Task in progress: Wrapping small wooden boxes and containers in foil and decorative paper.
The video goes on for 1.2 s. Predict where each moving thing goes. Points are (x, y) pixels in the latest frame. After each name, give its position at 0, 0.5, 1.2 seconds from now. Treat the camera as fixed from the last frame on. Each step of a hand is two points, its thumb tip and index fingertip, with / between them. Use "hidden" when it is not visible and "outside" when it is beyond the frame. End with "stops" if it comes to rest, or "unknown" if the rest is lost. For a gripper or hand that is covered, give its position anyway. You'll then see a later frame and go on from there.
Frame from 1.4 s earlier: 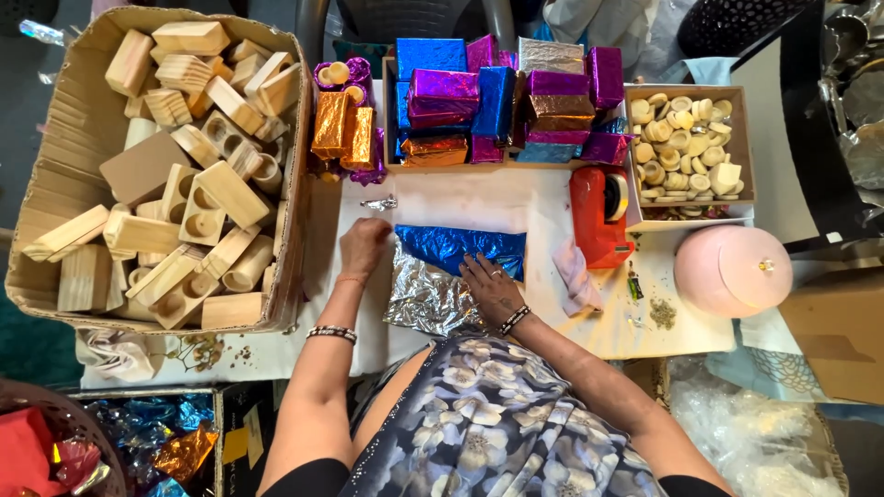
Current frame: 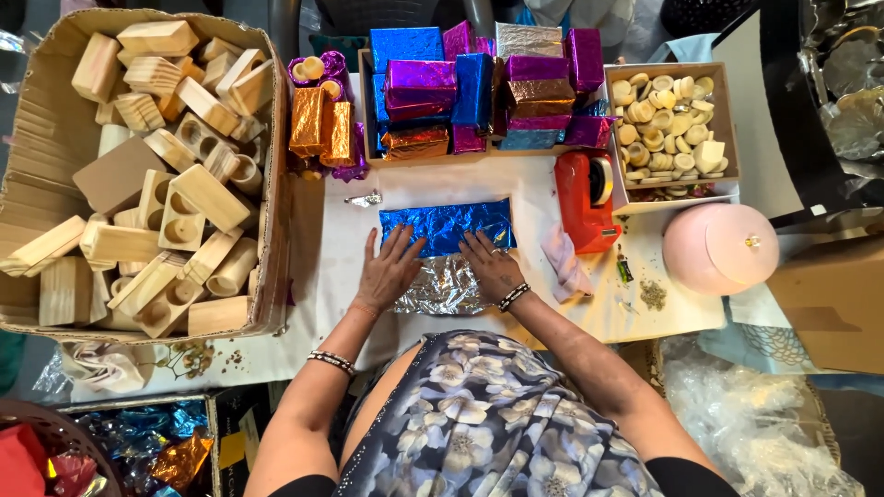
left hand: (419, 264)/(422, 241) (453, 310)/(455, 298) (451, 308)/(456, 291)
right hand: (475, 276)/(462, 243) (463, 261)/(455, 241) (462, 250)/(453, 230)

